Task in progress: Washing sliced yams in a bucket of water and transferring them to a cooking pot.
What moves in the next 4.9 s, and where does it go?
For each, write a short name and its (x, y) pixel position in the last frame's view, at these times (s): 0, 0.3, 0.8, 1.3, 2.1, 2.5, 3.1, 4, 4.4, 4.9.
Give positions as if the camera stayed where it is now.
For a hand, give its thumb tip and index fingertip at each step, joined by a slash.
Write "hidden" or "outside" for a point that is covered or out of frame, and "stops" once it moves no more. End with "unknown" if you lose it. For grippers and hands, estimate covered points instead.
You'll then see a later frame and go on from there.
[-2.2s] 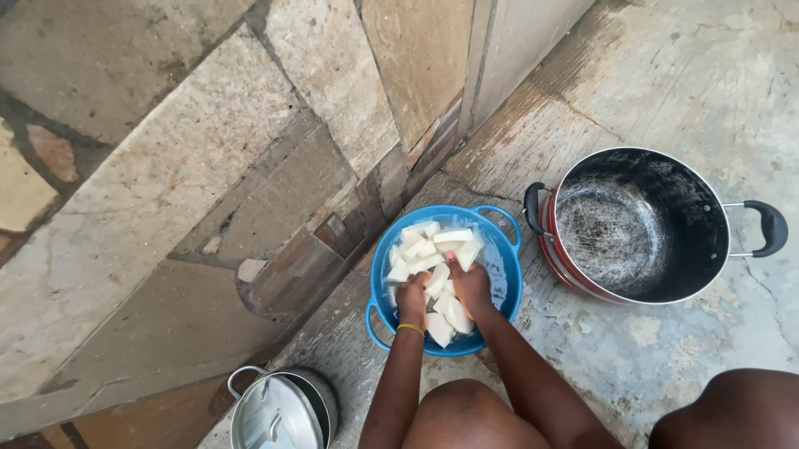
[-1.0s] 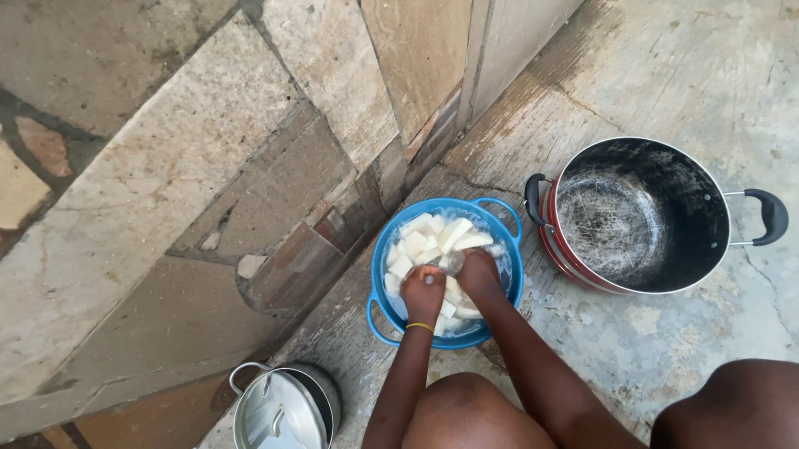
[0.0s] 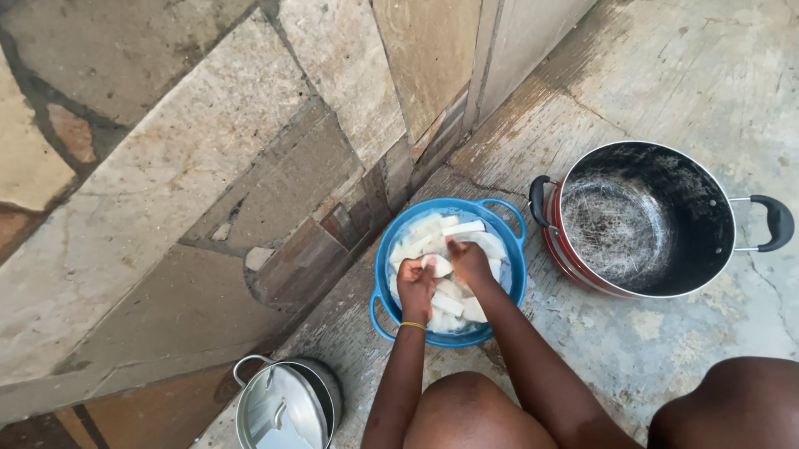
small wedge-shaped yam piece: (437, 264) (431, 267) hidden hidden (430, 270) (422, 272) (420, 260) (463, 229) (540, 182) (610, 191)
left hand: (437, 262)/(431, 258) (419, 259)/(423, 253) (429, 266)/(427, 252) (417, 257)/(427, 252) (401, 261)/(421, 259) (411, 266)/(412, 255) (410, 257)/(417, 251) (458, 231)/(451, 219) (525, 182)/(528, 171) (595, 194)/(603, 183)
right hand: (447, 240)/(451, 257) (468, 236)/(462, 239) (440, 260)/(432, 262) (423, 265)/(421, 263) (470, 231)/(462, 253) (458, 242)/(452, 257) (427, 271)/(419, 268) (459, 239)/(456, 221) (529, 190)/(531, 174) (606, 195)/(612, 178)

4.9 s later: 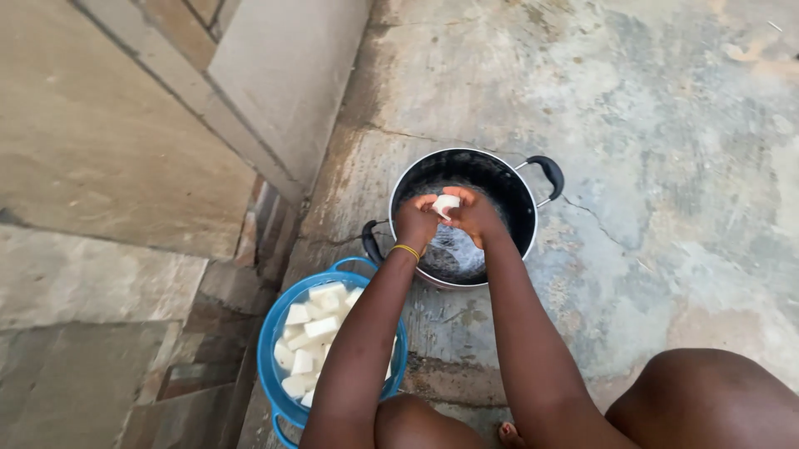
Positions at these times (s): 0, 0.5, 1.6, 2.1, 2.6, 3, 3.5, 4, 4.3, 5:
small wedge-shaped yam piece: (446, 205) (459, 230) (459, 254) (448, 254) (432, 253) stops
long rectangular yam piece: hidden hidden hidden hidden hidden hidden hidden (330, 307) (324, 312) (324, 327)
left hand: (437, 211)/(439, 199) (459, 237)/(459, 237) (453, 248)/(458, 247) (387, 235)/(401, 248) (295, 303)/(311, 312) (314, 321)/(298, 312) (323, 327)/(309, 316) (321, 330)/(321, 317) (327, 326)/(329, 327) (313, 326)/(336, 320)
right hand: (443, 210)/(442, 192) (458, 236)/(462, 222) (452, 235)/(449, 232) (394, 222)/(392, 221) (312, 288)/(309, 288) (322, 294)/(311, 289) (342, 309)/(343, 300) (314, 285)/(326, 292) (309, 293)/(331, 305) (321, 330)/(306, 313)

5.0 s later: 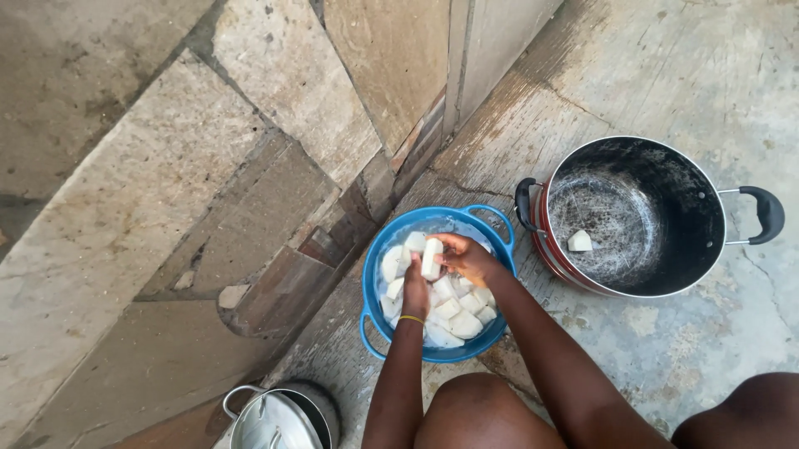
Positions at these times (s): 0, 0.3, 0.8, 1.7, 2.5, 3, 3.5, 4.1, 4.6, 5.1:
long rectangular yam piece: (432, 258) (441, 267) (423, 259) (415, 248) (420, 280) (424, 264) (417, 253) (425, 260) (434, 251) (457, 235)
left hand: (418, 253)/(437, 258) (434, 259)/(448, 268) (425, 258)/(429, 247) (415, 255)/(424, 249) (406, 254)/(418, 257) (397, 251)/(418, 240) (417, 258)/(422, 247) (407, 249)/(420, 246) (405, 245)/(417, 242) (446, 225)/(448, 215)
right hand: (436, 259)/(425, 237) (435, 242)/(439, 252) (455, 220)/(448, 236) (413, 263)/(413, 266) (415, 251)/(410, 257) (437, 230)/(434, 241) (417, 279)/(419, 275) (424, 275)/(429, 259) (444, 246)/(448, 259) (469, 235)/(470, 246)

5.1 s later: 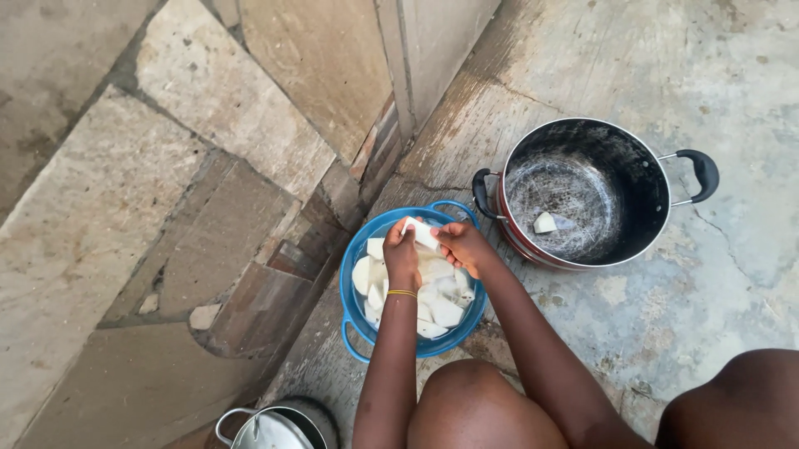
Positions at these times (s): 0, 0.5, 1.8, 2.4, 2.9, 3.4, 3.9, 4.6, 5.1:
long rectangular yam piece: (422, 233) (444, 222) (539, 181) (538, 193) stops
left hand: (411, 225)/(411, 215) (429, 208)/(437, 215) (544, 198)/(534, 199) (539, 203)/(543, 206) (530, 193)/(534, 184) (476, 190)/(473, 166) (401, 251)/(395, 240) (393, 276)/(377, 253) (401, 261)/(383, 251)
right hand: (432, 231)/(436, 242) (452, 210)/(456, 230) (538, 193)/(536, 201) (540, 201)/(540, 209) (550, 185)/(546, 182) (485, 176)/(478, 162) (407, 252)/(394, 235) (399, 258)/(396, 244) (395, 233)/(400, 239)

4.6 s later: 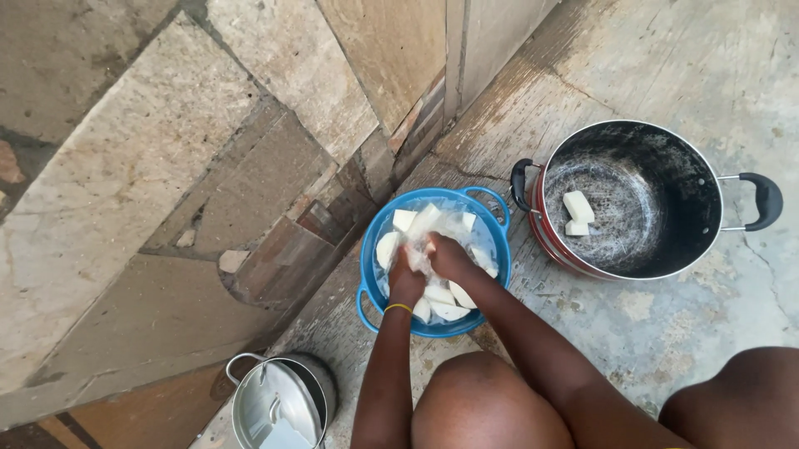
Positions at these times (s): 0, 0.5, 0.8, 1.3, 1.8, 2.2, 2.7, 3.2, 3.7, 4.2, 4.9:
half-moon yam slice: hidden (436, 251) (434, 253) (436, 254) (433, 248) (430, 242) (440, 254) (456, 260) (452, 272) (459, 264) (509, 233)
short blocky yam piece: hidden hidden hidden hidden hidden hidden hidden (427, 267) (434, 267) (440, 268) (485, 206)
left hand: (420, 269)/(407, 242) (431, 255)/(414, 243) (421, 246)/(422, 246) (427, 260)/(423, 247) (430, 253)/(426, 248) (434, 265)/(431, 254) (420, 250)/(428, 253) (427, 255)/(433, 244) (438, 254)/(436, 249) (439, 257)/(436, 234) (488, 215)/(487, 185)
right hand: (429, 252)/(428, 237) (430, 227)/(434, 233) (422, 224)/(435, 245) (429, 229)/(443, 243) (433, 253)/(450, 234) (425, 242)/(433, 246) (428, 222)/(430, 257) (445, 231)/(449, 259) (440, 254)/(455, 248) (447, 256)/(449, 252) (495, 218)/(489, 215)

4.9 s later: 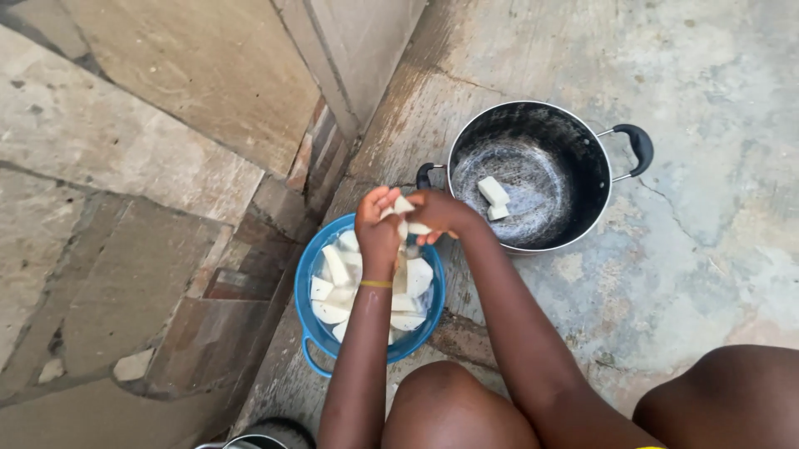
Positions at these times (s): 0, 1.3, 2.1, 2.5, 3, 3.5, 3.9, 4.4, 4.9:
half-moon yam slice: (419, 228) (508, 193) stops
short blocky yam piece: (399, 207) (492, 190) (484, 175) (478, 179) (470, 185) stops
left hand: (397, 218)/(387, 190) (491, 180)/(498, 171) (488, 179)/(483, 170) (483, 155)/(484, 154) (404, 153)/(407, 134) (366, 271)/(354, 251) (384, 301)/(346, 276) (370, 315)/(351, 290) (359, 305)/(356, 295)
right hand: (403, 219)/(398, 217) (512, 193)/(515, 182) (496, 189)/(493, 175) (488, 156)/(486, 140) (405, 145)/(394, 127) (375, 251)/(366, 250) (395, 277)/(386, 272) (392, 287)/(390, 287) (382, 288)/(383, 284)

